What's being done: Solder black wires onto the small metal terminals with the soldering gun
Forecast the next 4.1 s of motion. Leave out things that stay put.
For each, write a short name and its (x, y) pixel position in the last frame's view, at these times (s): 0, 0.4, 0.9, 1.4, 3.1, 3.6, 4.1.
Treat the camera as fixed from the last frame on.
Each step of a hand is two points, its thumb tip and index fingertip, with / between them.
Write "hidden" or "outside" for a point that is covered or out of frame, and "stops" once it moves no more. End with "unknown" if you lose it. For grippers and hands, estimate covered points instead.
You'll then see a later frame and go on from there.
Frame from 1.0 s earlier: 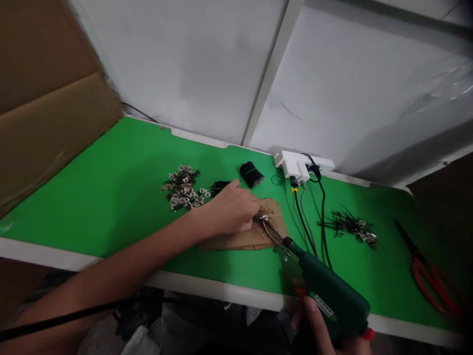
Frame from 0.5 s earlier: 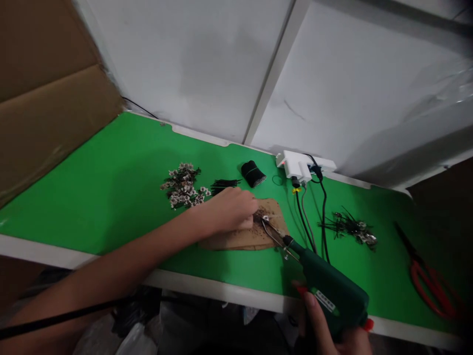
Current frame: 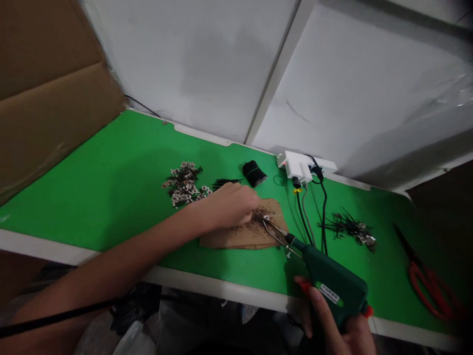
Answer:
green soldering gun: (332, 283) (332, 282) (332, 278) (332, 277) hidden (437, 306) (445, 312)
small metal terminal with black wire: (265, 218) (265, 218) (265, 217) (265, 218) (266, 218) (265, 219) (305, 226)
left hand: (247, 209)/(245, 212) (250, 213)/(248, 219) (252, 215)/(249, 222) (253, 217)/(250, 224) (255, 217)/(249, 224) (255, 217)/(249, 225) (288, 222)/(288, 225)
right hand: (312, 288)/(302, 285) (317, 297)/(307, 291) (317, 275)/(305, 267) (327, 279)/(313, 274) unknown

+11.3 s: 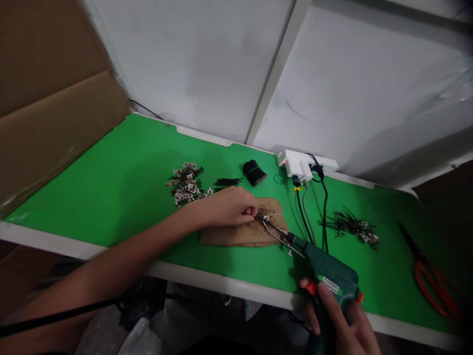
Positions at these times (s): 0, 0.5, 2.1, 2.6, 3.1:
right hand: (327, 291)/(310, 283) (330, 282)/(309, 276) (323, 290)/(306, 282) unknown

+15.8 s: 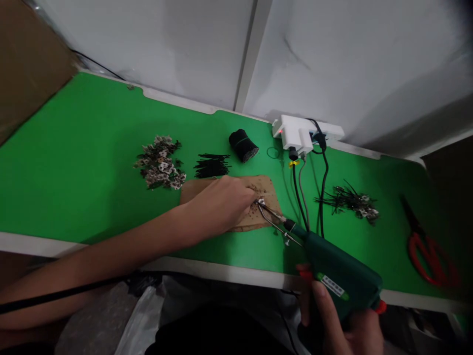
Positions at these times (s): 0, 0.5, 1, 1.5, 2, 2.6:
green soldering gun: (339, 275) (356, 300) (457, 275) (332, 284) (329, 279) (324, 274)
right hand: (317, 282)/(317, 276) (320, 295)/(325, 289) (423, 272)/(459, 265) (315, 286)/(305, 277) unknown

